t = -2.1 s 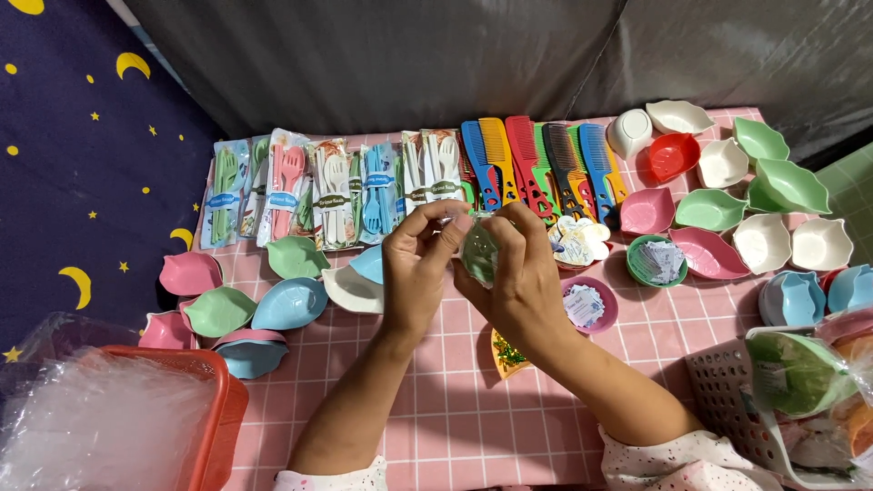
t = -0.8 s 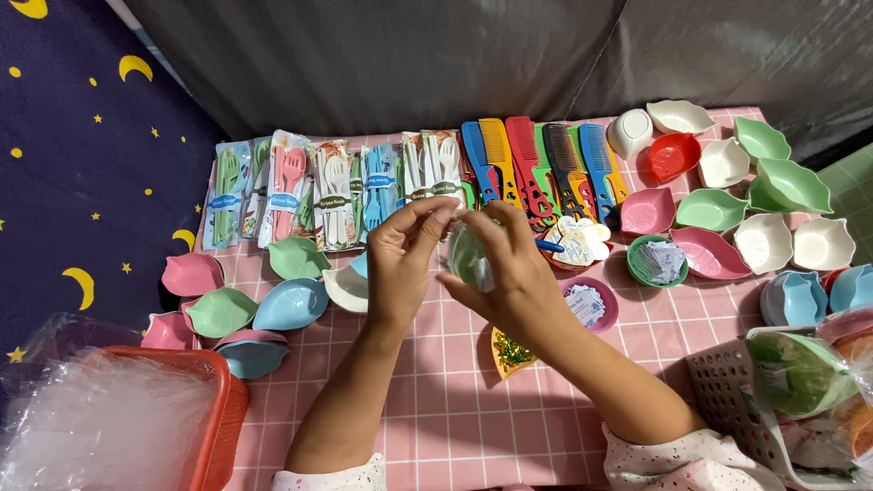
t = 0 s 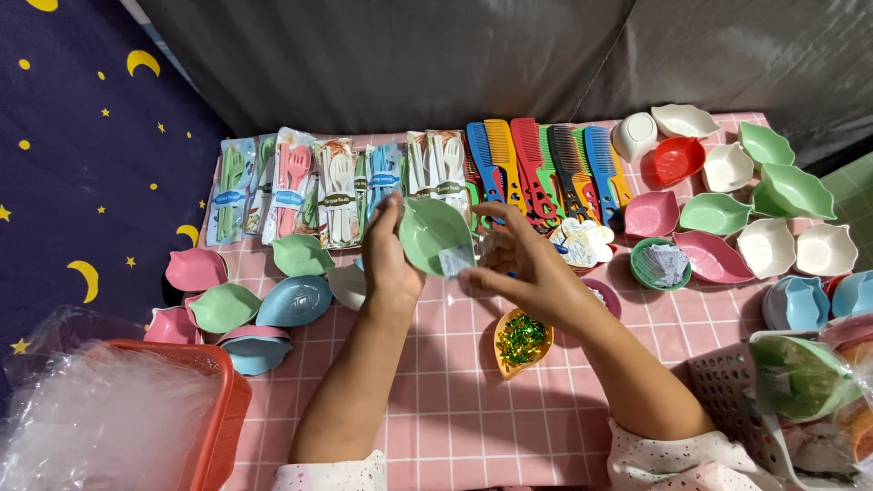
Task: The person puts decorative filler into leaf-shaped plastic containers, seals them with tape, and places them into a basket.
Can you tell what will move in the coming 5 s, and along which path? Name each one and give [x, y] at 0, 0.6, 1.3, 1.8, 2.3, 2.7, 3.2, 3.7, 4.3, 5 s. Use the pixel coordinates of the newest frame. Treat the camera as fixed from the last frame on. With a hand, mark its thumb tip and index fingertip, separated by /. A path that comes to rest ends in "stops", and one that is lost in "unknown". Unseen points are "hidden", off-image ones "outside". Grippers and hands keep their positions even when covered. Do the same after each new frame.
green leaf-shaped bowl in clear wrap: [436, 236] [440, 233] [448, 241] [448, 239] [449, 240] [441, 241] [448, 238] [467, 211] [467, 211] [450, 220]
left hand: [392, 203]/[399, 198] [400, 203]/[407, 200] [414, 206]/[422, 203] [415, 206]/[422, 203] [417, 205]/[423, 203] [393, 198]/[402, 196] [388, 195]/[402, 191] [496, 245]/[456, 190] [490, 236]/[452, 188] [406, 186]/[417, 177]
right hand: [459, 285]/[467, 207] [429, 297]/[440, 230] [426, 302]/[439, 237] [426, 298]/[441, 239] [426, 298]/[442, 239] [463, 277]/[472, 220] [455, 283]/[475, 207] [474, 255]/[500, 201] [469, 257]/[499, 203] [476, 256]/[479, 207]

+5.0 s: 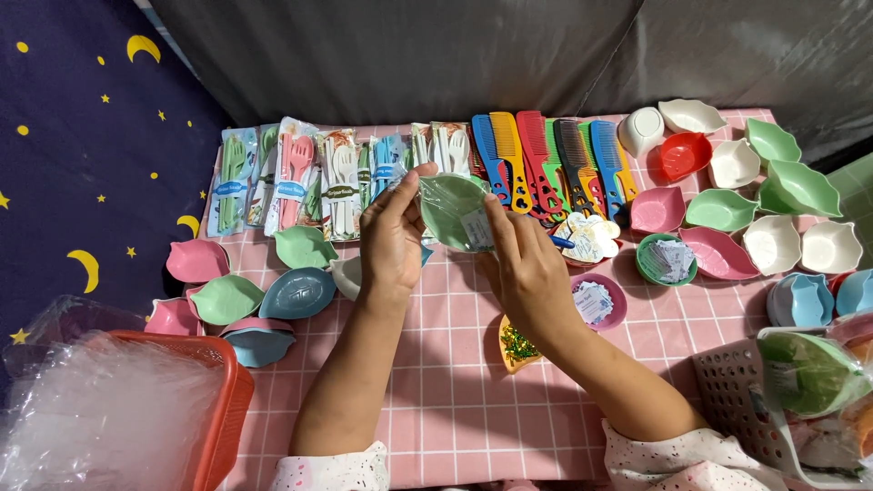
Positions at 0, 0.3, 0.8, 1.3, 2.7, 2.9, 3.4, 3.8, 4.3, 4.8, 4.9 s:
green leaf-shaped bowl in clear wrap: [457, 213] [473, 219] [518, 260] [577, 296] [852, 449] [847, 450] [847, 449] [852, 451] [862, 454] stops
left hand: [413, 178]/[423, 169] [430, 184]/[438, 173] [492, 217]/[501, 205] [582, 323]/[576, 256] [436, 271]/[442, 226] [433, 270]/[440, 227] [416, 287]/[425, 238] [407, 344]/[416, 284] [355, 448]/[367, 380] [202, 443]/[177, 456] [216, 436]/[168, 458]
right hand: [483, 250]/[488, 200] [493, 260]/[508, 204] [498, 301]/[555, 235] [548, 324]/[617, 272] [860, 450]/outside outside outside outside [667, 409]/[666, 387] [655, 311]/[652, 310] [651, 311]/[650, 311]

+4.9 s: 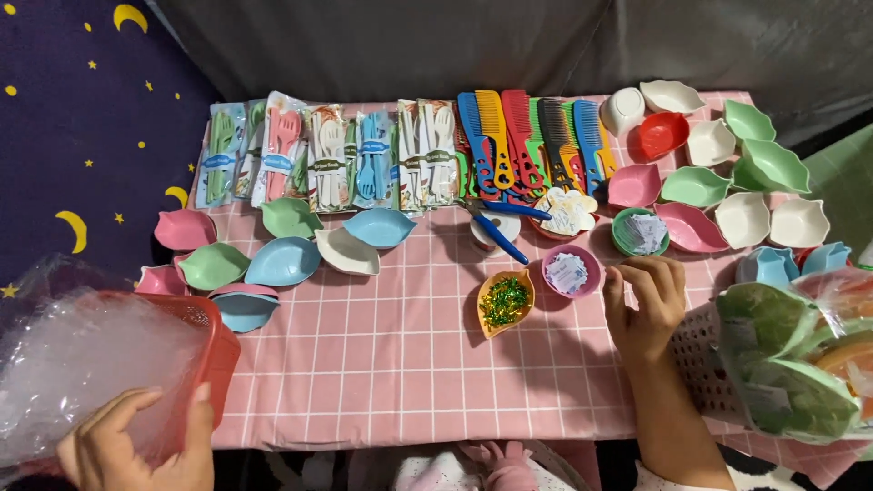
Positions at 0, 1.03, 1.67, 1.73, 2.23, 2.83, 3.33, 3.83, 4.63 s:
white leaf-shaped bowl: [709, 142] [709, 142] [709, 142] [709, 142] [709, 142] [713, 134] [711, 79] [514, 87] [486, 128]
clear plastic bag: hidden [155, 399] [388, 359] [391, 356] [418, 356] [421, 359] [427, 347] [445, 278] [442, 258]
left hand: [197, 380]/[149, 396] [111, 447]/[123, 450] [415, 306]/[416, 299] [414, 307]/[421, 291] [395, 319]/[406, 297] [389, 321]/[407, 293] [402, 305]/[414, 303] [442, 200]/[438, 214] [447, 192]/[434, 212]
right hand: [614, 269]/[614, 270] [588, 264]/[592, 271] [564, 228]/[573, 239] [569, 208]/[577, 221] [671, 150]/[678, 153] [666, 166]/[685, 155] [686, 117]/[684, 98] [516, 163]/[510, 162] [502, 171]/[499, 155]

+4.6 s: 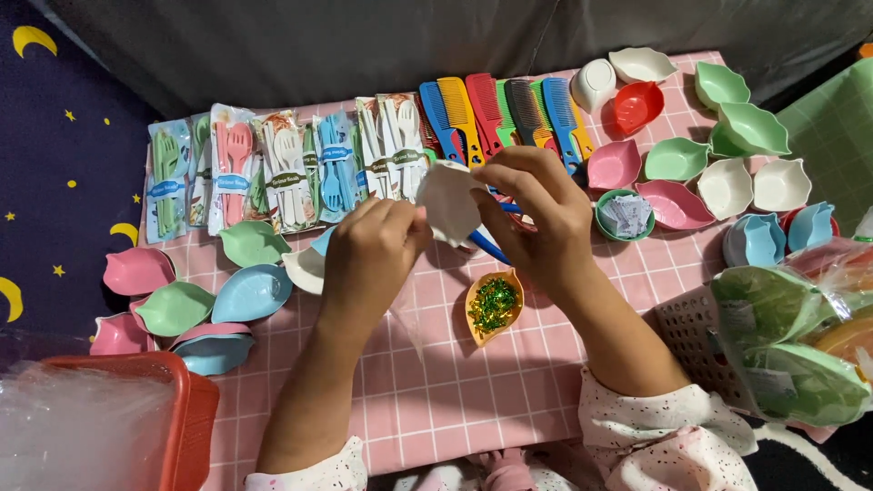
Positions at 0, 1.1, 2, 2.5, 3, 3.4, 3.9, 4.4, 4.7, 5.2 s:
white leaf-shaped bowl: [452, 202] hidden [468, 271] [464, 290] [455, 340] [415, 306] [413, 295] [423, 294] stops
clear plastic bag: [423, 284] [458, 287] [436, 308] [436, 299] [455, 325] [425, 304] [424, 303] [431, 307] stops
left hand: [419, 211]/[407, 234] [471, 281]/[472, 269] [465, 260]/[453, 254] [434, 243]/[454, 217] [428, 269]/[481, 281] [403, 260]/[450, 268] [405, 259]/[448, 275] [412, 269]/[453, 286] [415, 275]/[450, 293] [420, 273]/[448, 295]
right hand: [477, 190]/[472, 174] [537, 158]/[534, 149] [480, 230]/[469, 229] [490, 229]/[473, 229] [490, 237]/[473, 231] [568, 214]/[566, 208] [557, 254]/[561, 250] [560, 254]/[561, 248] [567, 257]/[571, 253] [563, 275]/[555, 254]

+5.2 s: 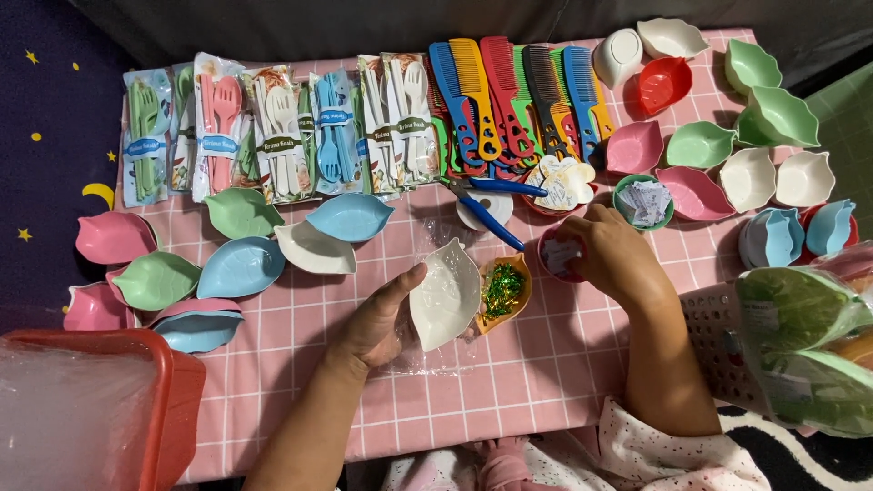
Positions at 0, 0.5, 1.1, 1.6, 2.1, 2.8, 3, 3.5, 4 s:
white leaf-shaped bowl: [445, 293] [445, 295] [457, 307] [473, 321] [477, 321] [454, 295] [460, 301] [453, 304] [448, 292]
clear plastic bag: [439, 300] [440, 302] [447, 311] [464, 328] [470, 327] [451, 303] [457, 305] [453, 307] [448, 293]
small white paper label: hidden [565, 246] [576, 220] [517, 258] [486, 284] [454, 295] [457, 297] [458, 305] [447, 290]
left hand: [428, 259]/[456, 283] [429, 262]/[453, 284] [442, 274]/[476, 282] [459, 298]/[479, 285] [463, 289]/[486, 279] [443, 282]/[458, 252] [444, 276]/[462, 246] [416, 264]/[438, 252] [431, 267]/[441, 257]
right hand: [572, 264]/[565, 242] [577, 256]/[574, 245] [591, 224]/[582, 205] [531, 253]/[527, 244] [504, 265]/[494, 266] [485, 270]/[476, 259] [483, 268]/[484, 263] [481, 269]/[480, 268] [470, 265]/[468, 261]

